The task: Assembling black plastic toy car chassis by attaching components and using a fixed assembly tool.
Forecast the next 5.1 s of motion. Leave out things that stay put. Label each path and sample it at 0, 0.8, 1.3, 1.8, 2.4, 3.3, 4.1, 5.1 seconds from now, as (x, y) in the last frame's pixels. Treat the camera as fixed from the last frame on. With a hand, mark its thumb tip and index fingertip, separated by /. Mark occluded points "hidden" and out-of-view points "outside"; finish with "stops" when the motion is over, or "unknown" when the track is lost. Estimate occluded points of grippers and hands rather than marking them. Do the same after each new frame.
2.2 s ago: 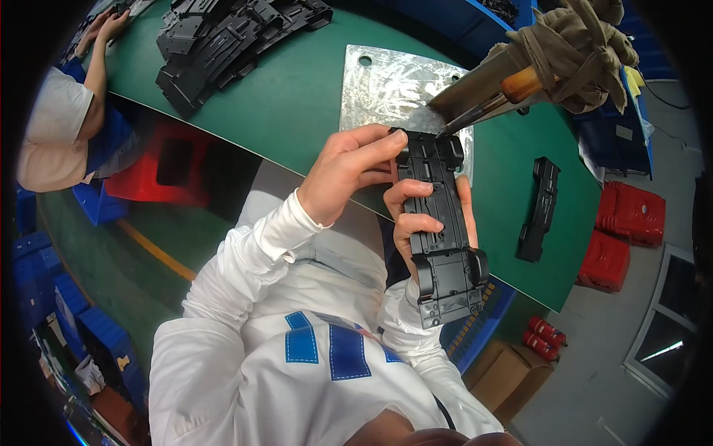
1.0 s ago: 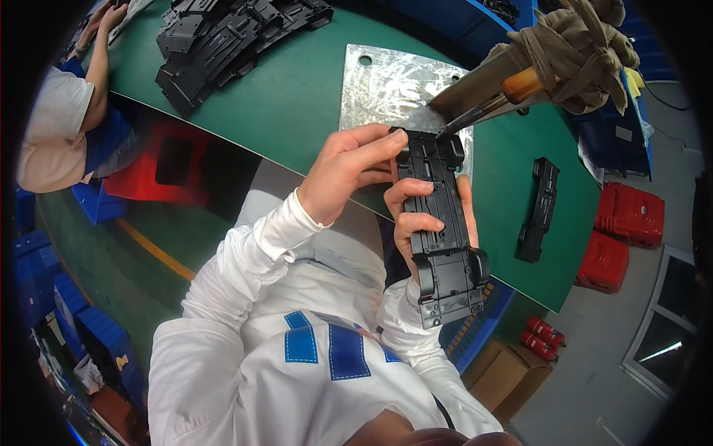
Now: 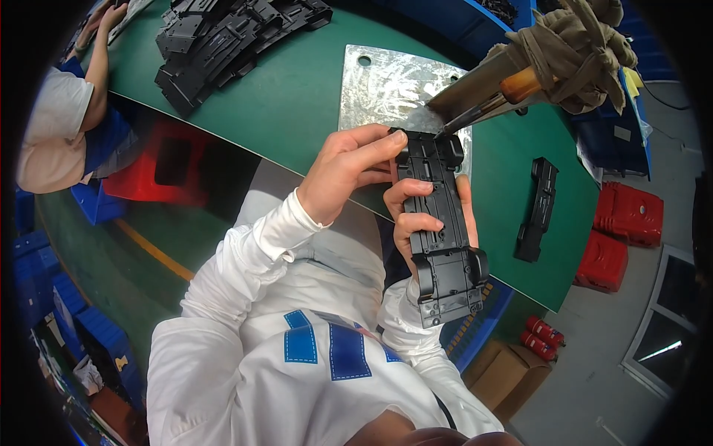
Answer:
right hand: (463, 174)/(411, 153) (464, 175)/(411, 155) (462, 175)/(412, 155) (463, 179)/(426, 157) (468, 184)/(431, 159) (481, 182)/(444, 153) unknown

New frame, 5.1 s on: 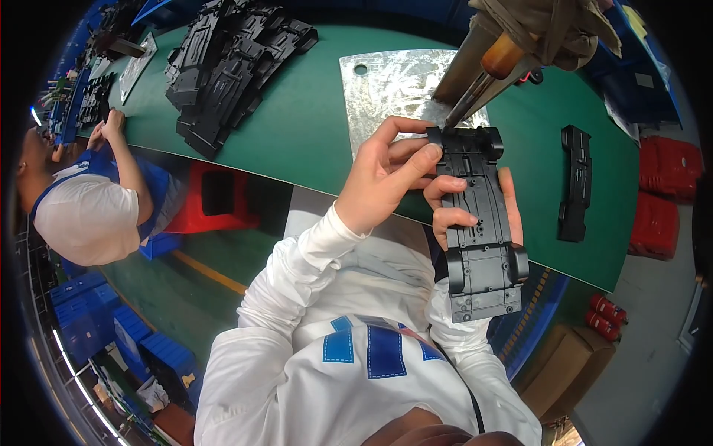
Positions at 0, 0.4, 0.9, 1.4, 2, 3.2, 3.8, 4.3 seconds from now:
black plastic toy car chassis: (477, 216) (478, 217) (479, 216) (480, 218) (478, 218) (474, 211) (466, 195) (463, 189)
left hand: (437, 152)/(428, 134) (437, 151)/(429, 134) (438, 151)/(429, 134) (439, 151)/(431, 134) (437, 153)/(429, 135) (435, 149)/(425, 132) (420, 133)/(421, 118) (417, 128)/(419, 114)

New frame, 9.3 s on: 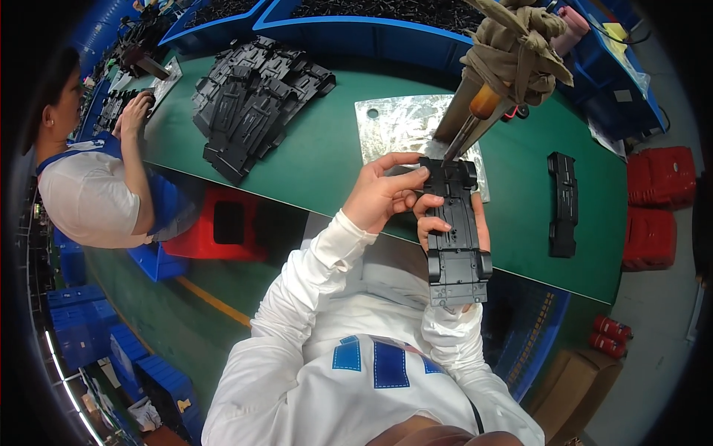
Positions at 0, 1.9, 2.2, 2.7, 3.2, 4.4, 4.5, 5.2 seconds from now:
black plastic toy car chassis: (455, 226) (432, 216) stops
left hand: (419, 172)/(419, 159) (397, 157)/(396, 147) stops
right hand: (476, 189)/(444, 172) (454, 179)/(426, 178) stops

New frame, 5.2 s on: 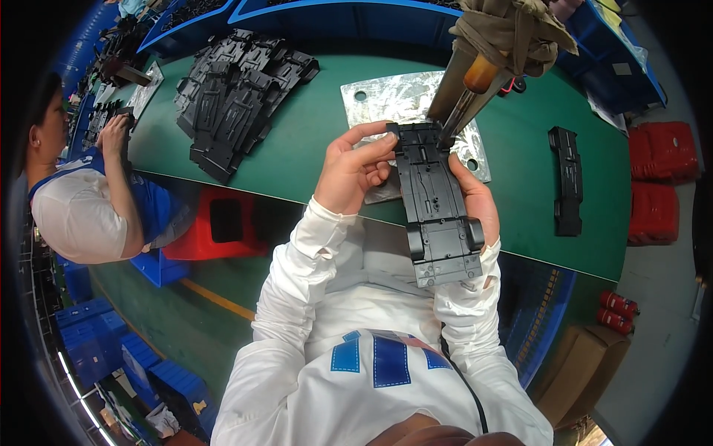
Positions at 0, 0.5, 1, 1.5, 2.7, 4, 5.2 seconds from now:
black plastic toy car chassis: (431, 196) (431, 196) (433, 198) (431, 197) (430, 197) (407, 306) (386, 418)
left hand: (387, 138)/(388, 126) (388, 136)/(388, 126) (389, 137)/(388, 127) (388, 136)/(387, 126) (386, 137)/(389, 127) (356, 295)/(352, 232) (323, 432)/(306, 416)
right hand: (455, 156)/(421, 155) (455, 157)/(421, 157) (455, 157)/(420, 158) (454, 156)/(420, 157) (454, 158)/(421, 157) (456, 272)/(409, 250) (438, 418)/(418, 415)

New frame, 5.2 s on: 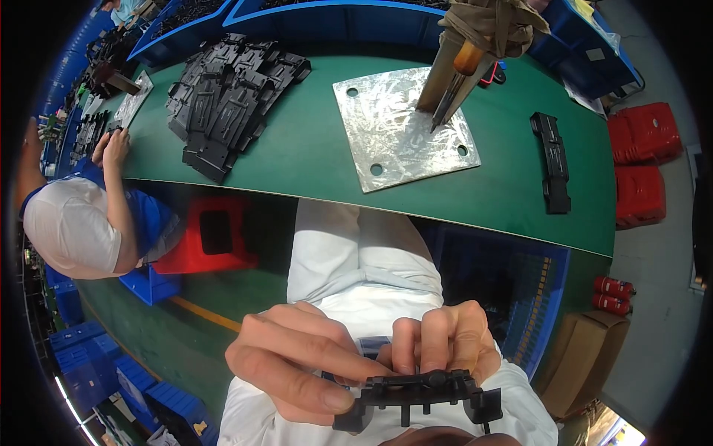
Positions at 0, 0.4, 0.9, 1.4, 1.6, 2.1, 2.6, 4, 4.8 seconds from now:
black plastic toy car chassis: (418, 392) (418, 388) (409, 311) (406, 282) (403, 282) (396, 282) (387, 280) (236, 110) (226, 88)
black plastic toy car chassis: (553, 162) (553, 162) (553, 162) (553, 162) (553, 162) (553, 162) (553, 162) (553, 162) (560, 145)
left hand: (351, 420)/(337, 392) (357, 411)/(343, 388) (363, 340)/(337, 265) (351, 250)/(344, 201) (348, 249)/(340, 200) (337, 245)/(332, 201) (328, 245)/(324, 205) (258, 221)/(255, 200) (306, 151)/(301, 141)
right hand: (467, 391)/(448, 388) (467, 386)/(447, 384) (452, 306)/(409, 294) (442, 232)/(392, 232) (439, 231)/(389, 233) (420, 235)/(388, 223) (419, 229)/(376, 234) (238, 72)/(259, 56) (549, 148)/(571, 135)

